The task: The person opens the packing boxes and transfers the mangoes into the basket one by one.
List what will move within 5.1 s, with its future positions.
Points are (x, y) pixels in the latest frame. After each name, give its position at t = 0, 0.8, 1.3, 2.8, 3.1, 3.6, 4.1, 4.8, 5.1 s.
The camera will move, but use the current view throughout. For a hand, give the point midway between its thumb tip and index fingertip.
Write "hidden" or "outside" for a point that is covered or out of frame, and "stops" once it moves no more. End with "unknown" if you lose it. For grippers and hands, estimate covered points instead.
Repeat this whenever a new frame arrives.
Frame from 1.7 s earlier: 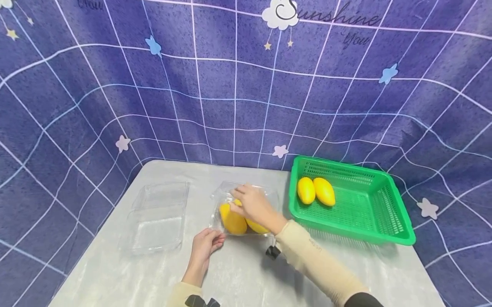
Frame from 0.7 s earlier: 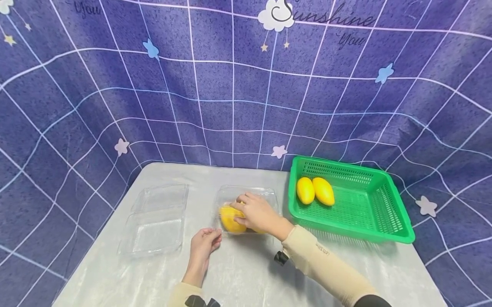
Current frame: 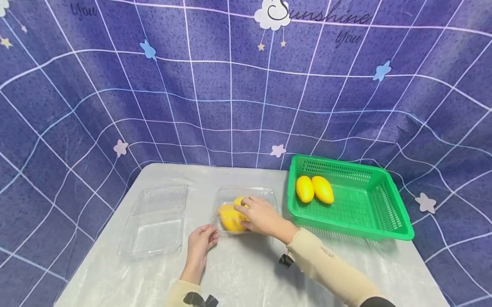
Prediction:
clear plastic clamshell box: (246, 211) (246, 211) (246, 211) (246, 206) (246, 204) stops
right hand: (232, 215) (245, 212) (249, 209) (256, 177) (259, 166) (260, 155) (265, 155) (262, 165) (261, 168)

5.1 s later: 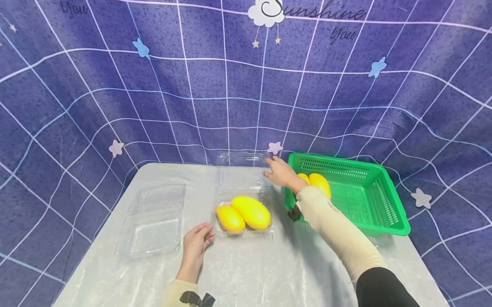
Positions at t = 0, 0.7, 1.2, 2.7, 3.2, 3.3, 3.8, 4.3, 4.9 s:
right hand: (258, 167) (256, 172) (255, 174) (243, 186) (240, 195) (240, 197) (239, 205) (240, 210) (239, 211)

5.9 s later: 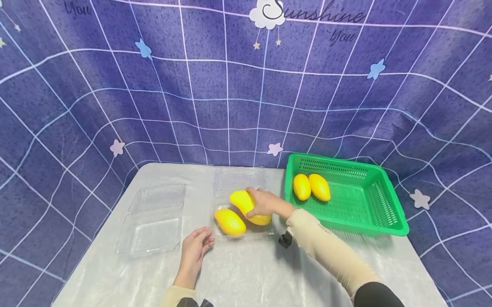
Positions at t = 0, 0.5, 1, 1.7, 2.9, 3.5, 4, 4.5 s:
large yellow mango: (251, 207) (252, 200) (255, 194) (265, 187) (295, 174) (310, 174) (321, 178) (331, 182)
right hand: (241, 203) (242, 194) (246, 188) (255, 181) (288, 167) (302, 167) (313, 170) (322, 175)

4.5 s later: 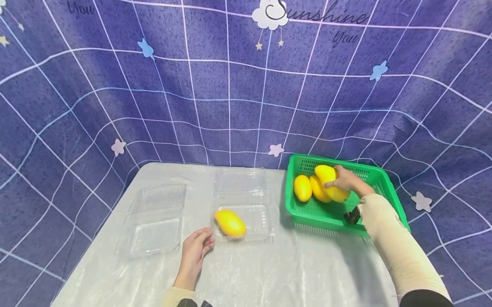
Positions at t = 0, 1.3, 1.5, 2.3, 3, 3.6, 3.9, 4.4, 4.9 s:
large yellow mango: (332, 183) (345, 195) stops
right hand: (323, 176) (336, 189) (335, 191) (335, 190) (336, 184) (332, 177) (327, 173) (320, 168) (315, 166)

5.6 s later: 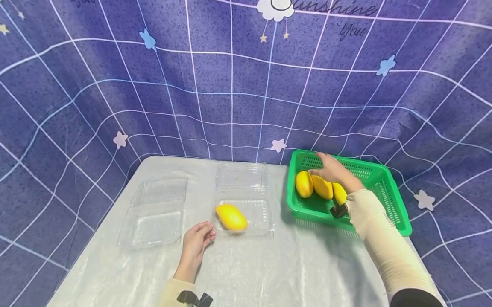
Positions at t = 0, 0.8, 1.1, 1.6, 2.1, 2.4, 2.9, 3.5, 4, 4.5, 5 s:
right hand: (307, 162) (295, 165) (291, 165) (282, 167) (272, 171) (266, 173) (255, 179) (243, 189) (233, 196) (227, 203) (222, 211)

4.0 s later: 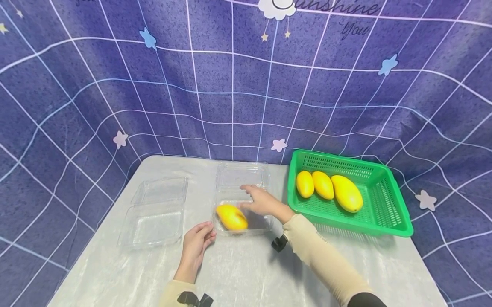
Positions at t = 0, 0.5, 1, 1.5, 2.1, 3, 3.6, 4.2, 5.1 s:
small yellow mango: (231, 217) (231, 217) (231, 217) (231, 218) (230, 218) (234, 216) (241, 204) (259, 192) (295, 178)
right hand: (234, 196) (227, 203) (223, 211) (221, 215) (221, 215) (225, 213) (231, 200) (250, 186) (286, 172)

